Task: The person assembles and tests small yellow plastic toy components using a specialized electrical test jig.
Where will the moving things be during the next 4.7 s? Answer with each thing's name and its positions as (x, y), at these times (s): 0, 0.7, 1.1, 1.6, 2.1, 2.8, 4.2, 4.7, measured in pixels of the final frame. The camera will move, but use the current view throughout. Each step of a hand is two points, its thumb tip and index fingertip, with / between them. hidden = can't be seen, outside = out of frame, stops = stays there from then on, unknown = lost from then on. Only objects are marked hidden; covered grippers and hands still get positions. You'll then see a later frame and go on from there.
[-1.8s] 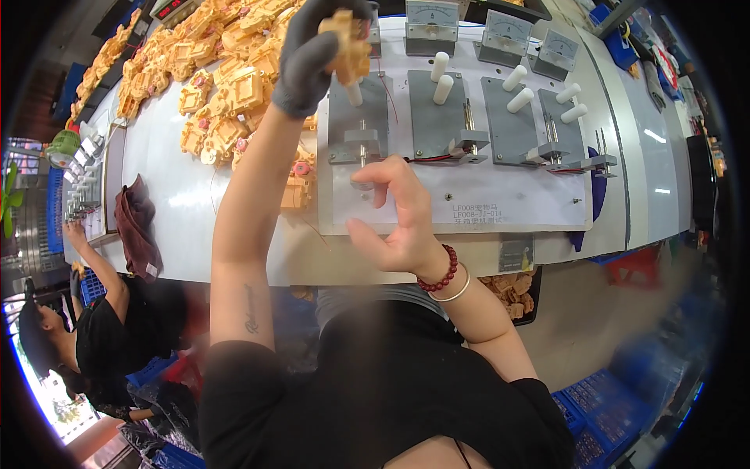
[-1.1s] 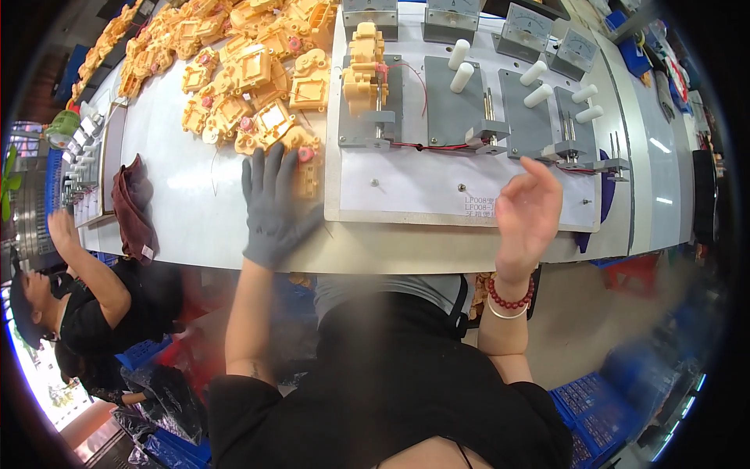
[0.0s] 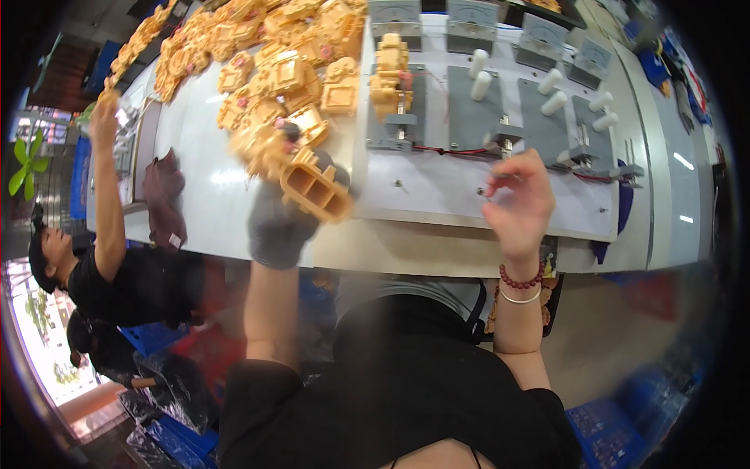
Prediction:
yellow plastic toy gearbox: (295, 172) (485, 91) (482, 81) stops
yellow plastic toy gearbox: (307, 125) (307, 125) (307, 125) (301, 140) (309, 148) hidden (550, 79) (556, 102)
left hand: (266, 182)/(297, 130) (464, 75)/(490, 76) (425, 42)/outside (320, 170)/(295, 134) (318, 172)/(292, 128) (576, 72)/(576, 57) (597, 160)/(605, 131) (352, 175)/(322, 139)
right hand: (487, 202)/(496, 169) (476, 209)/(489, 171) (523, 200)/(553, 156) (556, 188)/(590, 159) (570, 219)/(586, 173) (578, 200)/(588, 163) (581, 189)/(609, 156) (579, 190)/(607, 152)

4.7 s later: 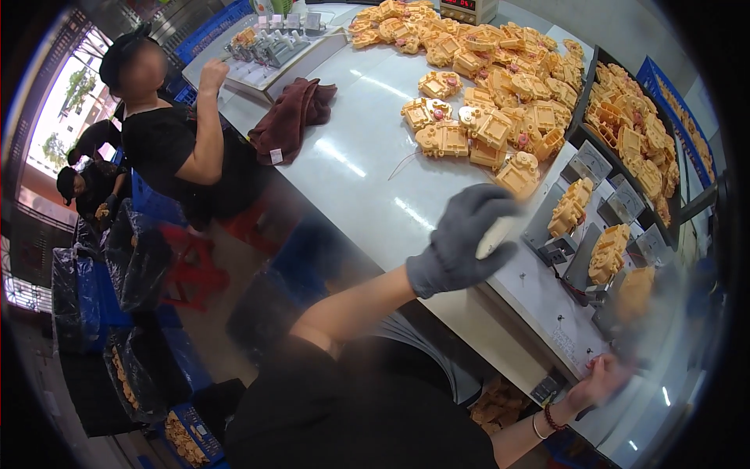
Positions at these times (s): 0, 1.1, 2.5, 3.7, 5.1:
yellow plastic toy gearbox: (518, 175) (503, 172) (668, 302) (651, 325) (651, 325)
left hand: (510, 249)/(521, 213) (487, 185)/(499, 176) (675, 315)/(698, 283) (536, 301)/(540, 298) (549, 323)/(545, 321)
right hand: (604, 359)/(635, 345) (623, 378)/(641, 378) (615, 368)/(626, 368) (601, 374)/(603, 377) (580, 354)/(582, 361)

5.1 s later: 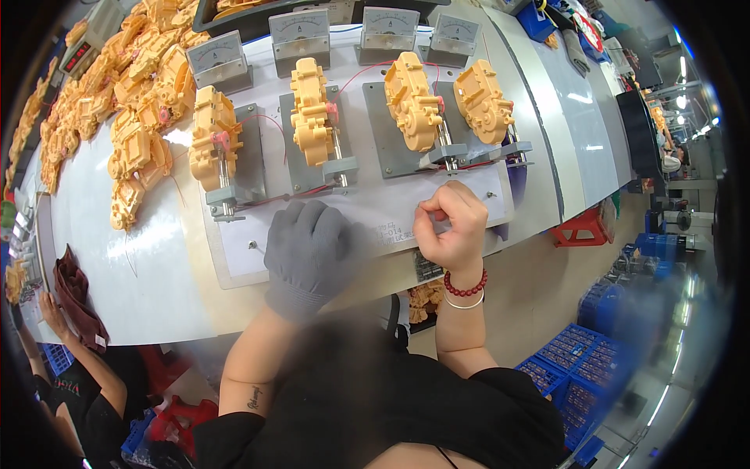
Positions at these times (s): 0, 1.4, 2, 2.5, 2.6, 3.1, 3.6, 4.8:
left hand: (347, 227)/(336, 236) (346, 227)/(336, 234) (346, 225)/(335, 232) (346, 224)/(335, 231) (346, 226)/(335, 231) (335, 229)/(324, 218) (246, 239)/(239, 234) (335, 227)/(331, 220)
right hand: (424, 207)/(433, 213) (423, 207)/(431, 212) (424, 205)/(433, 210) (423, 206)/(433, 212) (423, 207)/(433, 211) (424, 205)/(435, 200) (487, 194)/(495, 193) (427, 203)/(429, 198)

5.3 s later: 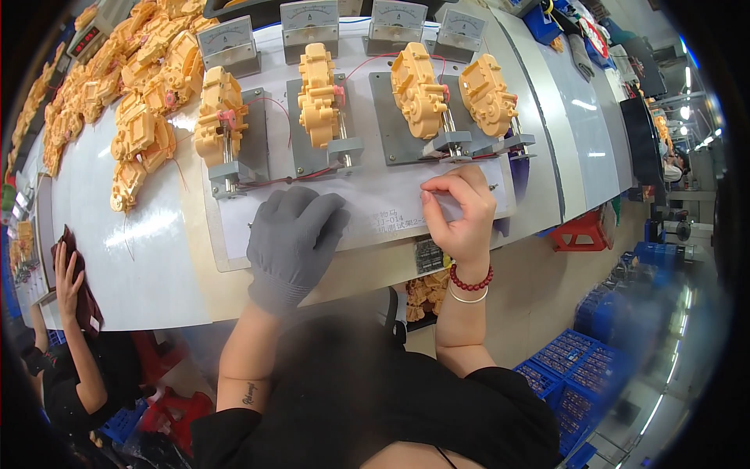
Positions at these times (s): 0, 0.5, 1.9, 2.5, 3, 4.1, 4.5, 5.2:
left hand: (337, 214)/(334, 204) (337, 214)/(334, 204) (258, 229)/(250, 229) (248, 234)/(247, 234) (245, 233)/(236, 229) (245, 231)/(238, 229) (242, 235)/(236, 232) (250, 226)/(243, 227)
right hand: (431, 194)/(431, 189) (430, 194)/(431, 189) (331, 253)/(331, 252) (338, 218)/(343, 217) (339, 218)/(346, 217) (344, 222)/(348, 219) (341, 225)/(347, 223) (343, 216)/(346, 210)

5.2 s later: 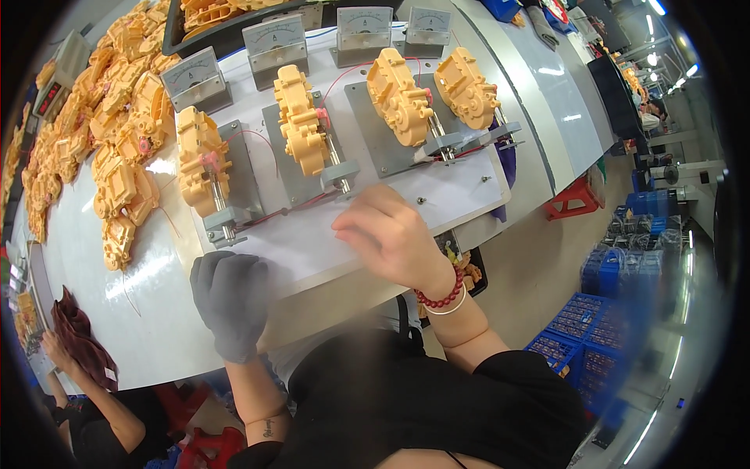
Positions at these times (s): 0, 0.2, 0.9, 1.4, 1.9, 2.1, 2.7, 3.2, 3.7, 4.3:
yellow plastic toy gearbox: (301, 120) (301, 120) (301, 120) (301, 120) (301, 120) (301, 120) (301, 120) (301, 120) (301, 120) (176, 440)
left hand: (252, 263)/(245, 265) (252, 263)/(245, 264) (258, 267)/(251, 266) (275, 262)/(263, 262) (278, 258)/(263, 259) (278, 257)/(264, 258) (278, 256)/(261, 260) (276, 257)/(260, 260) (249, 251)/(230, 243) (164, 457)/(160, 445)
right hand: (343, 236)/(345, 230) (344, 232)/(345, 226) (345, 233)/(348, 229) (360, 229)/(359, 222) (363, 221)/(360, 215) (366, 228)/(363, 220) (368, 225)/(366, 218) (362, 217)/(362, 213) (350, 232)/(358, 201) (378, 215)/(388, 140)

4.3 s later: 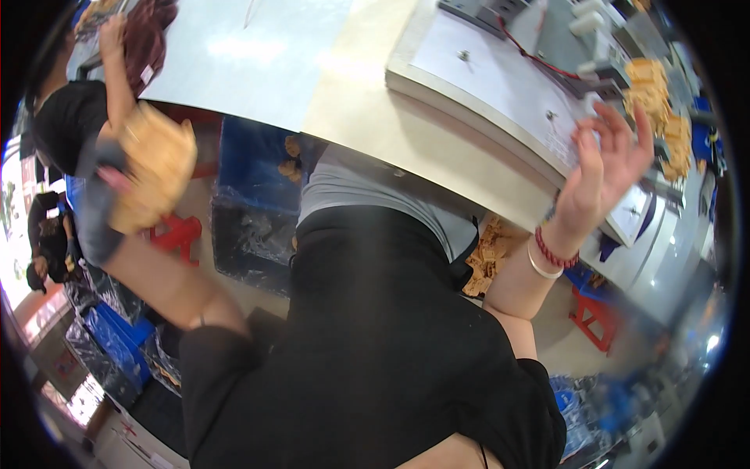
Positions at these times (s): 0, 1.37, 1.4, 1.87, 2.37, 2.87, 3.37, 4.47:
left hand: (119, 174)/(128, 161) (455, 66)/(442, 63) (455, 67)/(442, 63) (452, 69)/(445, 63) (451, 67)/(445, 64) (450, 68)/(444, 62) (453, 69)/(448, 65) (455, 95)/(463, 61)
right hand: (587, 135)/(631, 103) (589, 177)/(596, 179) (590, 178)/(596, 179) (592, 182)/(599, 176) (590, 179)/(600, 174) (592, 171)/(601, 171) (591, 174)/(600, 172) (604, 176)/(604, 179)

